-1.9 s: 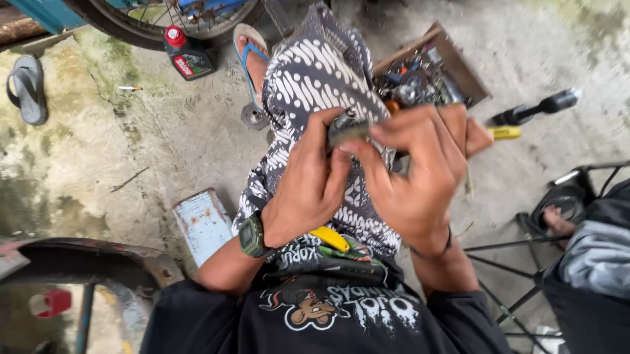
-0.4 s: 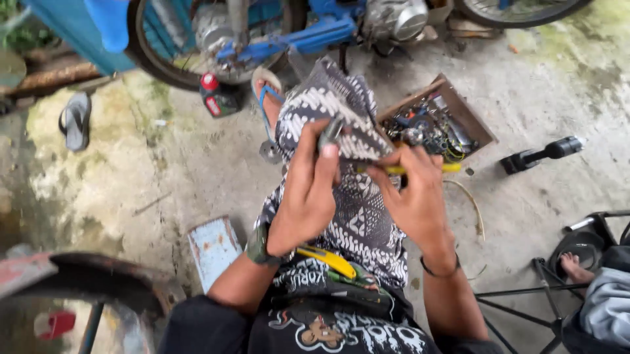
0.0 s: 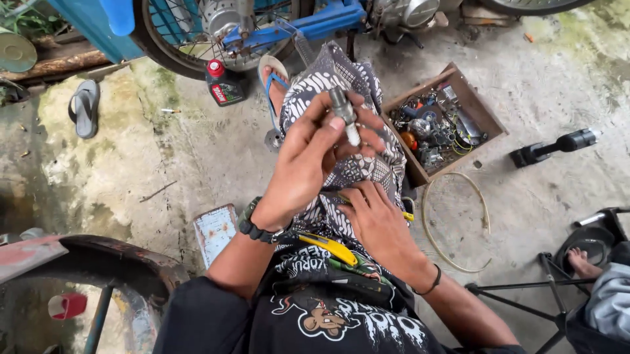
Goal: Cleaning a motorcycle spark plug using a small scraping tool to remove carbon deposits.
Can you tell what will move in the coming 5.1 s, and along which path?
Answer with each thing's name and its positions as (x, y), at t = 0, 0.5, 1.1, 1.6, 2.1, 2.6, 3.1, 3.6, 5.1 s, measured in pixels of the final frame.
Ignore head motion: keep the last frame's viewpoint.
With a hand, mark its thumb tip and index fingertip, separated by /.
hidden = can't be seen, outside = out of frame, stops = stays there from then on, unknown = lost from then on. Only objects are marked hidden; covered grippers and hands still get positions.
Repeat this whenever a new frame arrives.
spark plug: (345, 113) (335, 86) (338, 98) (318, 93) (317, 118) (313, 108) (315, 104) (319, 118) (327, 129)
yellow utility knife: (330, 247) (330, 247) (328, 247) (322, 247) (334, 245) (334, 245) (343, 219) (377, 161) (354, 145)
thin yellow hacksaw blade: (378, 208) (336, 237) (336, 236) (354, 209) (376, 178) (344, 237) (361, 242) stops
left hand: (339, 118)/(361, 104) (335, 97)/(339, 82) (342, 113)/(330, 95) (318, 104)/(317, 87) (316, 119)/(320, 108) (308, 113)/(312, 97) (306, 109)/(315, 90) (311, 117)/(322, 108) (328, 132)/(337, 116)
right hand: (339, 207)/(342, 193) (335, 263)/(344, 249) (337, 254)/(349, 251) (342, 241)/(335, 235) (381, 186)/(375, 185) (367, 246)/(351, 236) (350, 235)/(348, 219) (378, 166)/(370, 166) (342, 139)/(336, 124)

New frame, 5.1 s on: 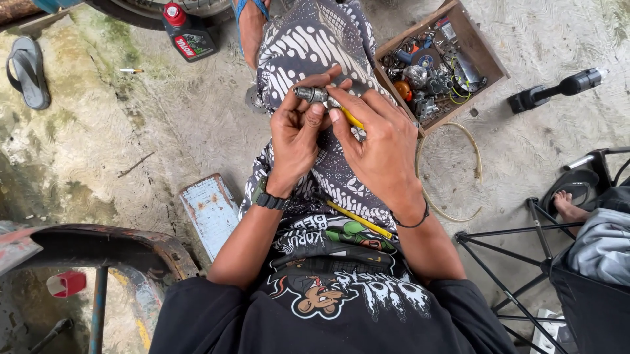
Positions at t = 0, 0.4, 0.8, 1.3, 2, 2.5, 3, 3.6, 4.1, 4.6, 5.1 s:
spark plug: (318, 95) (326, 101) (333, 101) (326, 99) (321, 97) (324, 95) (327, 98) (323, 96) (322, 93) (324, 93) (319, 98)
yellow utility knife: (352, 118) (359, 123) (364, 125) (356, 121) (352, 117) (353, 118) (355, 119) (352, 117) (350, 115) (361, 121) (367, 118)
left hand: (319, 100)/(329, 78) (328, 106)/(338, 84) (330, 109)/(343, 90) (325, 103)/(335, 88) (321, 101)/(329, 91) (325, 101)/(330, 80) (328, 102)/(335, 86) (324, 100)/(331, 86) (323, 99)/(329, 85) (322, 100)/(324, 86) (320, 106)/(319, 86)
right hand: (337, 110)/(328, 90) (344, 112)/(336, 96) (347, 112)/(341, 103) (339, 108)/(334, 103) (338, 107)/(335, 96) (339, 110)/(338, 88) (340, 112)/(339, 88) (336, 108)/(335, 98) (335, 105)/(334, 93) (338, 117)/(348, 91) (347, 119)/(357, 102)

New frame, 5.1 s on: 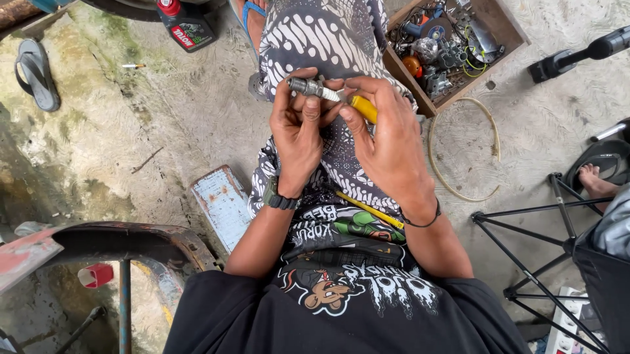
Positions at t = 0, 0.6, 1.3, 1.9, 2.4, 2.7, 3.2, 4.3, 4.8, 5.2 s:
spark plug: (314, 88) (323, 90) (329, 93) (327, 90) (330, 89) (330, 88) (330, 92) (327, 84) (325, 81) (334, 88)
yellow utility knife: (364, 108) (365, 108) (365, 112) (360, 110) (364, 112) (363, 111) (363, 107) (363, 108) (392, 117) (400, 108)
left hand: (315, 98)/(314, 76) (330, 101)/(329, 71) (336, 102)/(339, 85) (335, 97)/(337, 81) (338, 97)/(341, 80) (337, 96)/(341, 81) (338, 99)/(339, 82) (333, 92)/(335, 72) (323, 90)/(328, 65) (323, 94)/(351, 64)
right hand: (343, 111)/(354, 91) (348, 110)/(349, 87) (346, 105)/(356, 99) (344, 102)/(352, 96) (346, 102)/(357, 98) (346, 103)/(356, 96) (346, 97)/(354, 91) (346, 99)/(353, 91) (371, 114)/(370, 103) (377, 105)/(377, 60)

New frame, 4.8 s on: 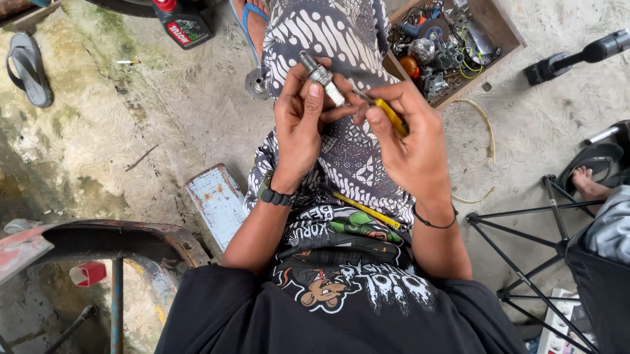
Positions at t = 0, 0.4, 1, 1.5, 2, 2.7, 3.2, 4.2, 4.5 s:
spark plug: (322, 78) (330, 85) (341, 66) (330, 80) (320, 99) (336, 102) (345, 94) (317, 115) (313, 117)
yellow utility knife: (389, 115) (397, 105) (384, 88) (378, 126) (368, 119) (408, 119) (414, 121) (376, 141) (359, 134)
left hand: (319, 87)/(325, 62) (319, 91)/(348, 61) (316, 78)/(321, 37) (317, 98)/(360, 67) (312, 112)/(340, 131) (323, 112)/(335, 77) (293, 116)/(293, 84) (312, 134)/(327, 111) (312, 130)/(316, 98)
right hand: (367, 112)/(367, 101) (374, 102)/(374, 57) (355, 77)/(365, 65) (355, 128)/(356, 93) (351, 119)/(338, 86) (369, 133)/(376, 65) (364, 103)/(376, 95) (355, 145)/(352, 119) (342, 140)/(338, 114)

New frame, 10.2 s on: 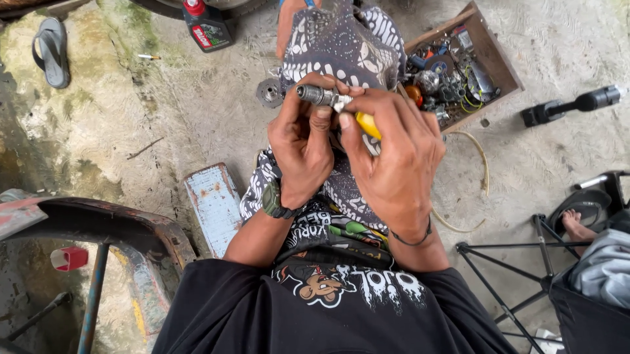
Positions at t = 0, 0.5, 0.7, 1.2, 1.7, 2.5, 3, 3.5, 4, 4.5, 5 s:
spark plug: (326, 97) (327, 100) (328, 100) (327, 100) (325, 95) (317, 36) outside outside outside outside outside
yellow utility knife: (368, 124) (369, 121) (368, 124) (367, 124) (367, 121) outside outside outside outside outside outside
left hand: (323, 102)/(333, 90) (323, 107)/(333, 93) (325, 107)/(334, 90) (325, 105)/(333, 93) (324, 101)/(332, 95) (306, 37)/(318, 11) outside outside outside outside outside
right hand: (342, 113)/(350, 109) (345, 109)/(352, 107) (344, 111)/(349, 109) (344, 111)/(350, 108) (343, 109)/(348, 106) outside unknown

